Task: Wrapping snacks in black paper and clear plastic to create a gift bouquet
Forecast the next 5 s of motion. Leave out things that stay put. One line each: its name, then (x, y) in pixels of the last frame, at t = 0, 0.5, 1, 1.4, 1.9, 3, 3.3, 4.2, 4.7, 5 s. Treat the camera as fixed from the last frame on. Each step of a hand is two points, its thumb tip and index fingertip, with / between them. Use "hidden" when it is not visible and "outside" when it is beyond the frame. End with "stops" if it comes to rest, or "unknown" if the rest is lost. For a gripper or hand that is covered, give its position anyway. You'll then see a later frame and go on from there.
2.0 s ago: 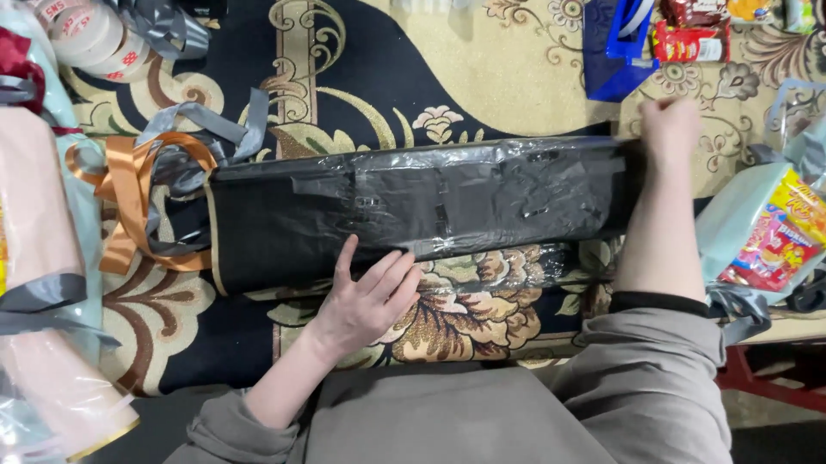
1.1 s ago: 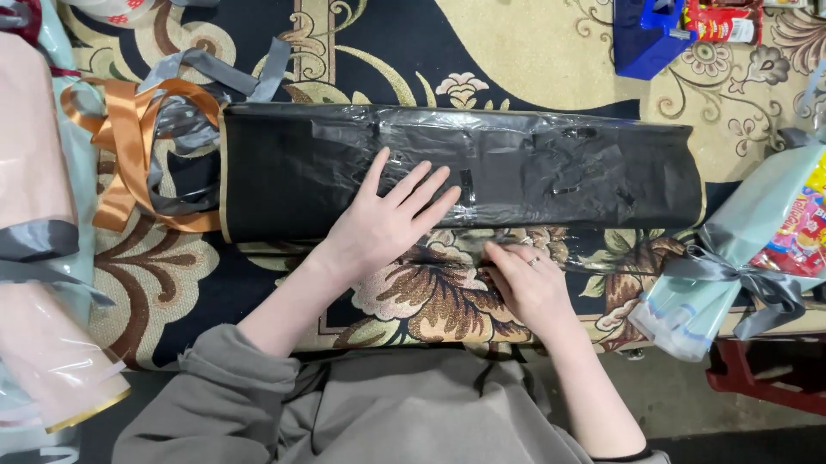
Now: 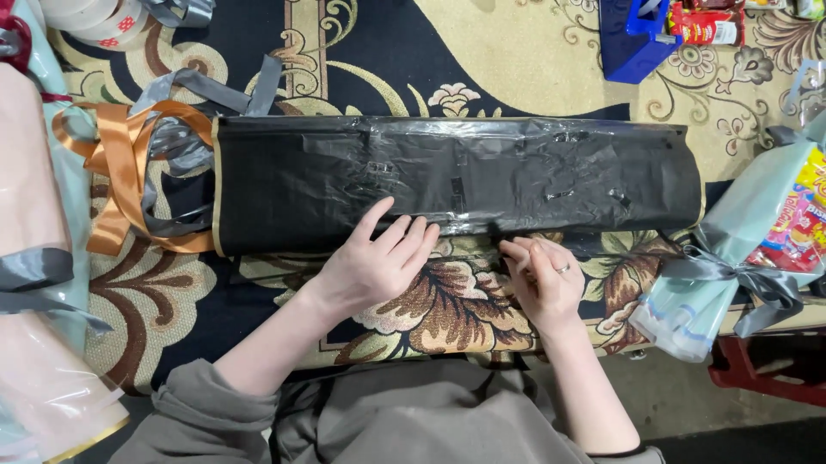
left hand: (423, 249)/(435, 231) (422, 245)/(427, 237) (436, 234)/(431, 237) (447, 224)/(432, 232) (448, 218)/(435, 227) (448, 220)/(437, 229) (442, 220)/(450, 211) (442, 217)/(465, 204) stops
right hand: (508, 252)/(530, 238) (508, 238)/(516, 227) (504, 235)/(558, 193) (503, 228)/(547, 155) (530, 209)/(562, 170) (473, 226)/(476, 236) (468, 222)/(472, 233) (517, 256)/(489, 231) (490, 250)/(496, 229) (478, 243)/(482, 242)

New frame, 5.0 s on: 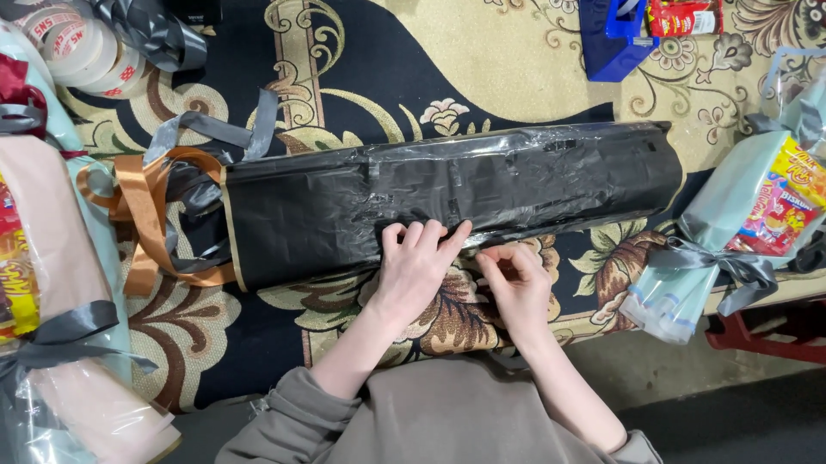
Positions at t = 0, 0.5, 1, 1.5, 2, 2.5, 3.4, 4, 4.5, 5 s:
piece of clear tape: hidden hidden hidden hidden (648, 42) hidden hidden (594, 189) (526, 230) (516, 229)
left hand: (448, 240)/(466, 227) (447, 241)/(467, 228) (448, 242)/(468, 229) (450, 248)/(466, 232) (446, 248)/(469, 232) (436, 251)/(468, 228) (435, 251)/(468, 230) (485, 234)/(495, 219) (498, 234)/(511, 219) (496, 230)/(510, 209)
right hand: (480, 256)/(483, 255) (475, 258)/(473, 264) (476, 255)/(482, 258) (512, 245)/(536, 205) (662, 50)/(662, 39) (643, 20)/(676, 36) (629, 77)/(634, 79) (610, 182)/(607, 173) (538, 240)/(536, 226) (524, 243)/(524, 228)

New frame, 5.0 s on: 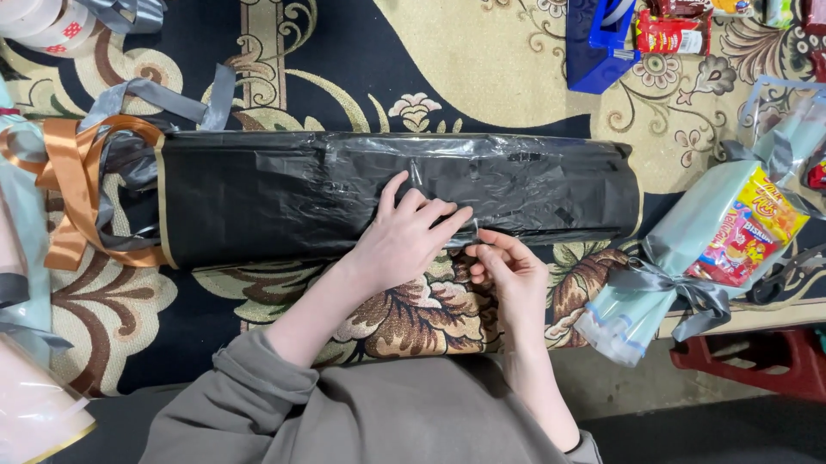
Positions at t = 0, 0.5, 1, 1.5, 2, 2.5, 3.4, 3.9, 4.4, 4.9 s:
left hand: (449, 232)/(465, 212) (448, 240)/(465, 222) (453, 244)/(468, 224) (452, 245)/(463, 222) (329, 247)/(335, 244) (342, 254)/(336, 256) (352, 250)/(349, 251) (355, 254)/(352, 255) (356, 249)/(353, 251) (356, 245)/(353, 254)
right hand: (479, 248)/(482, 233) (478, 247)/(479, 233) (478, 250)/(483, 233) (474, 246)/(472, 229) (465, 239)/(466, 218) (431, 244)/(431, 224) (354, 249)/(361, 243) (364, 255)/(365, 245) (367, 246)/(369, 245) (521, 142)/(518, 136)

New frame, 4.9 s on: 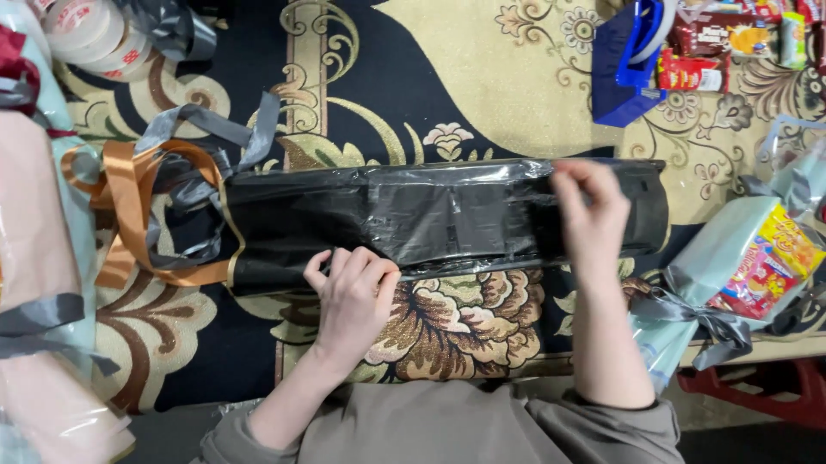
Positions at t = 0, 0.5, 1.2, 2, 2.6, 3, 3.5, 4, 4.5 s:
piece of clear tape: hidden hidden (650, 95) (669, 103) (405, 278) (406, 263) (408, 266) (410, 269) hidden
left hand: (395, 271)/(393, 279) (396, 272)/(397, 281) (393, 269)/(394, 282) (391, 267)/(392, 280) (397, 273)/(391, 261) (398, 273)/(394, 260) (395, 271)/(401, 267) (396, 272)/(400, 267) (383, 259)/(386, 254)
right hand: (558, 177)/(556, 172) (654, 81)/(661, 98) (659, 94)/(662, 106) (682, 107)/(680, 108) (438, 302)/(419, 269) (439, 291)/(426, 245) (442, 286)/(426, 246) (453, 298)/(410, 281) (403, 210)/(393, 195)

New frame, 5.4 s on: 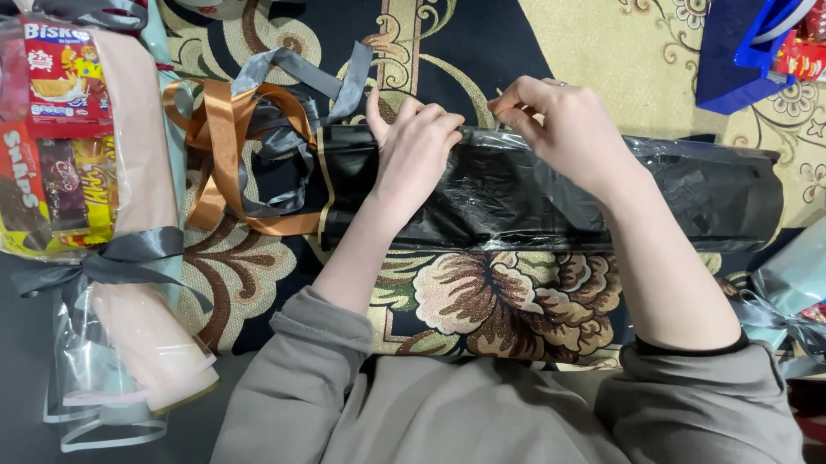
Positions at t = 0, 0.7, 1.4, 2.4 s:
left hand: (461, 135)/(463, 127) (470, 158)/(470, 146) (460, 147)/(472, 144) (486, 213)/(484, 192)
right hand: (503, 115)/(500, 113) (500, 109)/(506, 111) (481, 186)/(477, 168) (596, 192)/(589, 162)

